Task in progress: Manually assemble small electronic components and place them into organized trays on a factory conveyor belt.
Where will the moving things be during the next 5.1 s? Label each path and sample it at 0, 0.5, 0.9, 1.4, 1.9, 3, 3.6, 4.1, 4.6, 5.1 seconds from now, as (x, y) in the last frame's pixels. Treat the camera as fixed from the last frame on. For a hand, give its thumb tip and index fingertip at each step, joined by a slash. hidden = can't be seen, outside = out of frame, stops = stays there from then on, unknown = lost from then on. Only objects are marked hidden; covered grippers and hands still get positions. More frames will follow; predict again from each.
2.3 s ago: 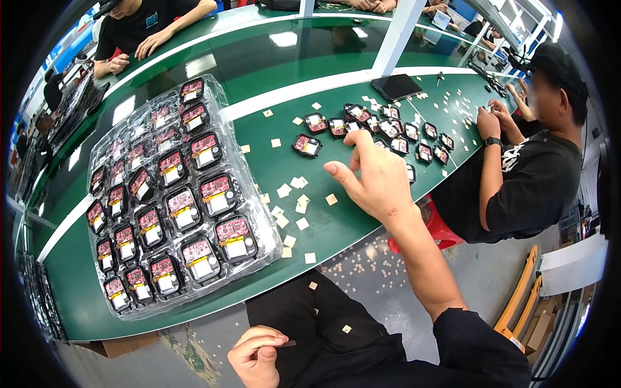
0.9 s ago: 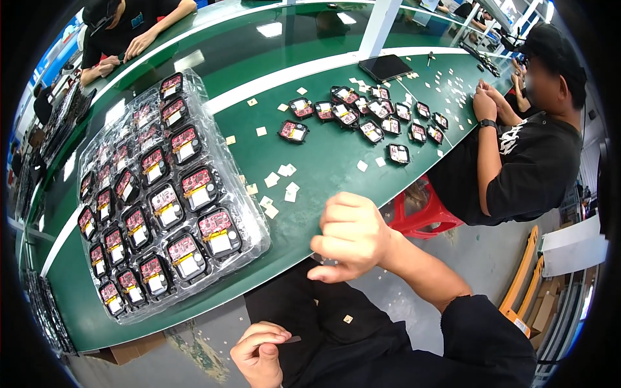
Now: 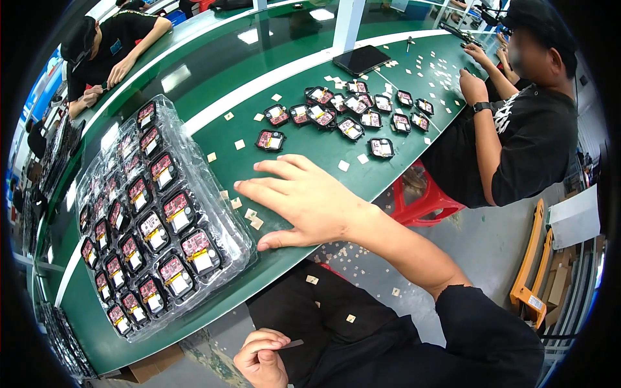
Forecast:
small square paper scraps: (252, 215) hidden hidden hidden (335, 215) stops
right hand: (257, 248)/(245, 186) (269, 252)/(244, 185) (269, 190)/(242, 148) (253, 157)/(229, 127) (244, 130)/(233, 115) (281, 84)/(279, 82) (312, 176)/(294, 173) (399, 182)/(376, 166) (422, 178)/(412, 168) (412, 202)/(397, 185)

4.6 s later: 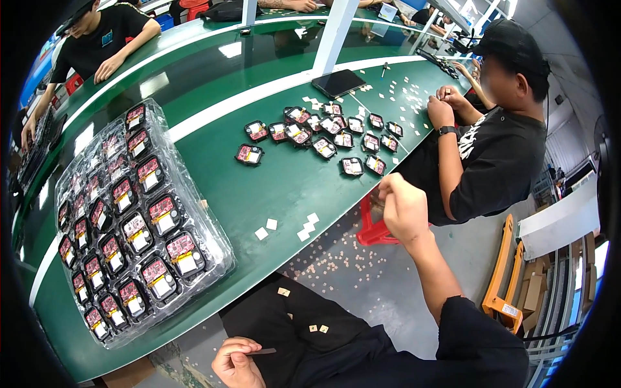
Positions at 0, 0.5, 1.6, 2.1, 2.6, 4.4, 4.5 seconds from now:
metal tweezers: (260, 351) (263, 351) (258, 353) (269, 347) hidden (271, 311) (271, 312)
black watch case with red circuit board: (376, 165) (376, 165) (376, 165) (376, 165) (376, 165) (261, 330) (262, 329)
small square paper scraps: (308, 227) (308, 227) (278, 224) hidden hidden hidden hidden
left hand: (240, 353)/(249, 347) (242, 352)/(249, 346) (238, 355)/(247, 348) (247, 351)/(254, 340) (279, 330)/(268, 309) (240, 346)/(237, 311) (241, 345)/(235, 311)
right hand: (391, 194)/(382, 185) (381, 216)/(367, 199) (310, 239)/(295, 226) (308, 301)/(296, 287) (343, 232)/(333, 218) (278, 316)/(271, 302) (279, 315)/(272, 301)

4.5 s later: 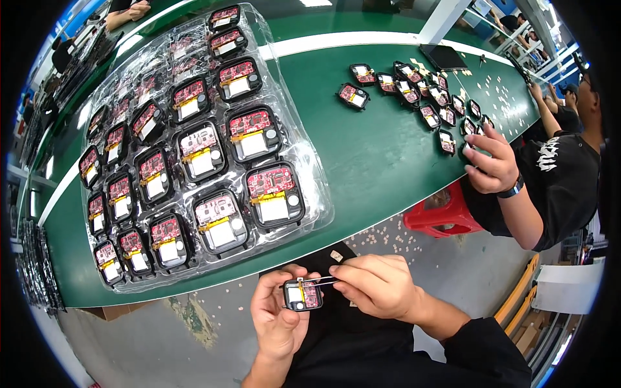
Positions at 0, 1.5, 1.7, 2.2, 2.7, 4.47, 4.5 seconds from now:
metal tweezers: (328, 281) (325, 284) (321, 287) (360, 263) (378, 249) (339, 296) (338, 292)
black watch case with red circuit board: (303, 295) (302, 298) (302, 297) (273, 369) (108, 112) hidden hidden
black watch case with red circuit board: hidden (469, 152) (469, 152) (469, 152) (469, 152) (302, 294) (302, 294)
left hand: (287, 316)/(287, 272) (295, 318)/(287, 277) (295, 318)/(285, 273) outside/(239, 363) (112, 112)/(94, 110) (303, 319)/(290, 273) (298, 318)/(287, 272)
right hand: (334, 286)/(334, 270) (337, 284)/(339, 277) (335, 289)/(335, 281) (360, 265)/(368, 256) (382, 251)/(387, 242) (324, 314)/(335, 272) (325, 310)/(335, 271)

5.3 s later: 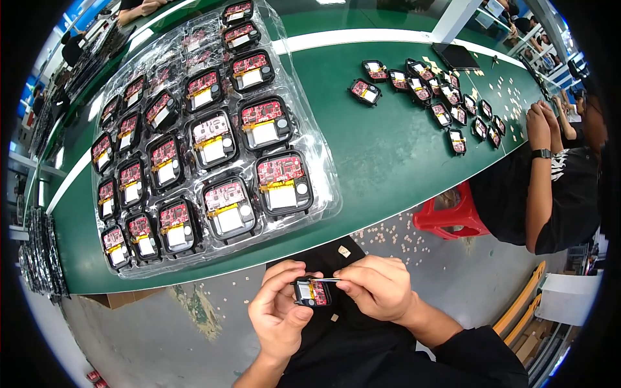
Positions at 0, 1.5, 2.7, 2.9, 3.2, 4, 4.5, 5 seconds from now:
metal tweezers: (330, 279) (455, 154) (372, 292) (348, 276) (314, 278) (320, 282) stops
black watch case with red circuit board: (312, 292) (155, 96) hidden hidden hidden hidden hidden hidden
black watch case with red circuit board: (457, 142) (452, 147) (326, 296) (296, 288) (292, 283) (301, 292) stops
left hand: (309, 313)/(298, 267) (149, 97)/(131, 79) (340, 317)/(309, 260) (302, 312)/(281, 261) (299, 307)/(274, 262) (311, 316)/(281, 268) (313, 318)/(285, 270) (312, 313)/(287, 268)
right hand: (335, 284)/(341, 275) (446, 155)/(458, 147) (333, 318)/(351, 275) (325, 297)/(339, 254) (327, 283)/(321, 269) (327, 285)/(330, 273) stops

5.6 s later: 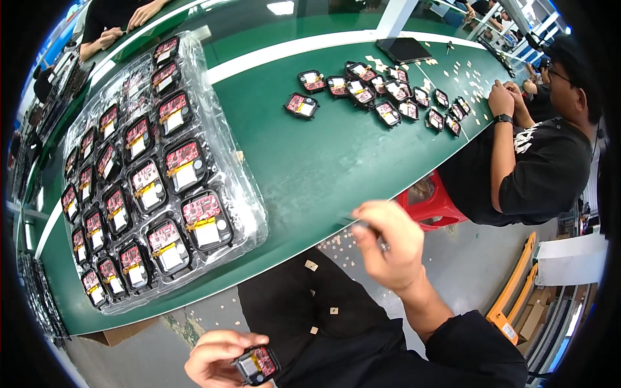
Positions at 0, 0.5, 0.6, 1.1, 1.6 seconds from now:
metal tweezers: (355, 218) (390, 145) (389, 145) (388, 144) (402, 214)
black watch case with red circuit board: (257, 365) (102, 172) (108, 128) hidden hidden
black watch case with red circuit board: (387, 113) (389, 131) (393, 139) (393, 136) (376, 181)
left hand: outside/(236, 343) (120, 192)/(87, 160) (122, 135)/(101, 119) (161, 119)/(144, 102) (251, 311)/(199, 239)
right hand: (352, 229)/(358, 214) (383, 148)/(396, 140) (385, 152)/(398, 146) (384, 150)/(396, 145) (370, 205)/(390, 195)

